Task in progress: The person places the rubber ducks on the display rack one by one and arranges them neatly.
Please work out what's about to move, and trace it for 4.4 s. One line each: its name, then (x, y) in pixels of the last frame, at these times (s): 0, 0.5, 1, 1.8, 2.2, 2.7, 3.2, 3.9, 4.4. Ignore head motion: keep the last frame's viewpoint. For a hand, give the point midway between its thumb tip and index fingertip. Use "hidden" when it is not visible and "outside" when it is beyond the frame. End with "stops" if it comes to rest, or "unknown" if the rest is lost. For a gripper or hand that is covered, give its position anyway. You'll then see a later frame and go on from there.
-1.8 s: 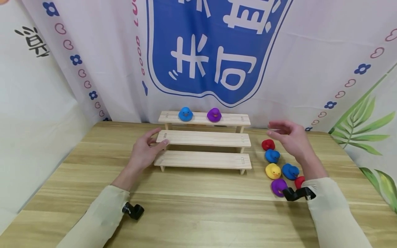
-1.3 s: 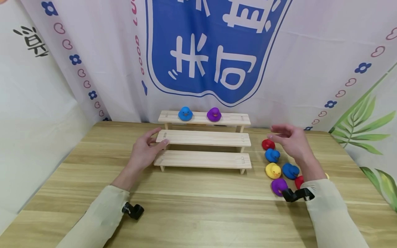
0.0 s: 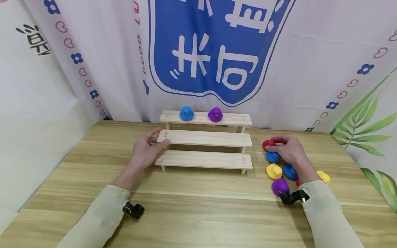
red rubber duck: (268, 145) (268, 144) (269, 142) (270, 129) (269, 127) (269, 126) (266, 123) (260, 119) (253, 115)
right hand: (263, 142) (262, 144) (263, 141) (265, 126) (265, 124) (264, 122) (261, 121) (255, 116) (248, 112)

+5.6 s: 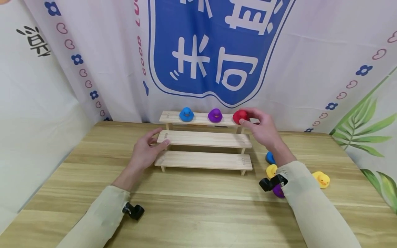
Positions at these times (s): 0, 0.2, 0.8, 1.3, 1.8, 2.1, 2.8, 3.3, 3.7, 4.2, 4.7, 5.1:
right hand: (234, 115) (233, 115) (232, 115) (231, 115) (235, 115) (243, 116) (258, 122) (267, 128) (271, 136) (273, 146) (273, 149) (271, 153)

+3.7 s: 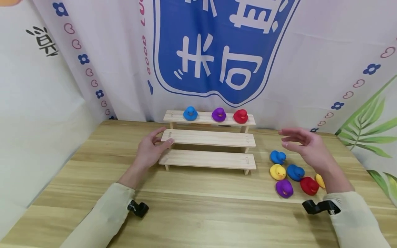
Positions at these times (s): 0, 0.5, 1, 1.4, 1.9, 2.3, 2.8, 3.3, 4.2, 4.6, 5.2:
blue rubber duck: (278, 158) (278, 158) (278, 158) (278, 158) (278, 158) (278, 156) (278, 156) (278, 155) (279, 147) (279, 143) (277, 141)
right hand: (275, 136) (277, 146) (277, 149) (275, 153) (273, 156) (272, 156) (273, 156) (271, 153) (273, 146) (274, 141) (272, 138)

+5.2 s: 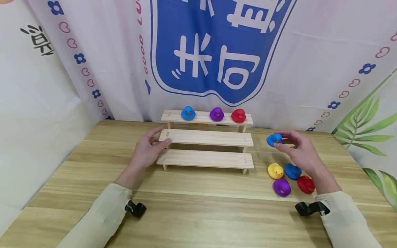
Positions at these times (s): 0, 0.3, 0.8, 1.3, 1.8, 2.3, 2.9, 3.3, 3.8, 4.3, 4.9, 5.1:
blue rubber duck: (274, 140) (270, 137) (263, 135) (248, 133) (233, 131) (219, 131) (203, 131) (197, 131) (192, 133) (187, 135) stops
right hand: (269, 137) (265, 135) (258, 132) (244, 131) (228, 130) (214, 130) (197, 130) (191, 130) (186, 132) (181, 133) stops

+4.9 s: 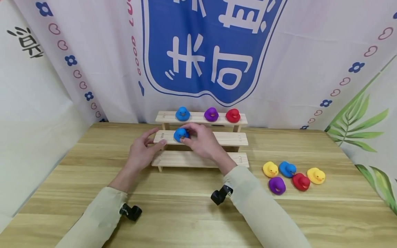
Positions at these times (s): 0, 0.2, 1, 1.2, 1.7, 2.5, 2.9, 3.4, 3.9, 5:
right hand: (175, 134) (174, 134) (184, 134) (188, 133) (203, 133) (227, 134) (239, 134) (253, 136) (262, 143) (265, 161)

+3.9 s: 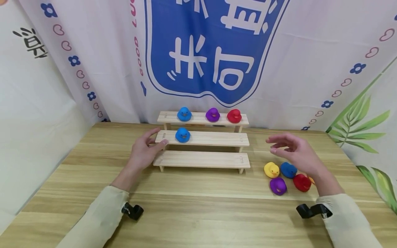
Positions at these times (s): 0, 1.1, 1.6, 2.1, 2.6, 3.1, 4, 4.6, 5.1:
yellow rubber duck: (272, 170) (272, 170) (271, 170) (270, 165) (269, 165) (268, 160) (269, 149) (265, 146) (258, 142)
right hand: (263, 143) (266, 161) (264, 167) (264, 164) (262, 166) (262, 159) (263, 148) (259, 145) (254, 141)

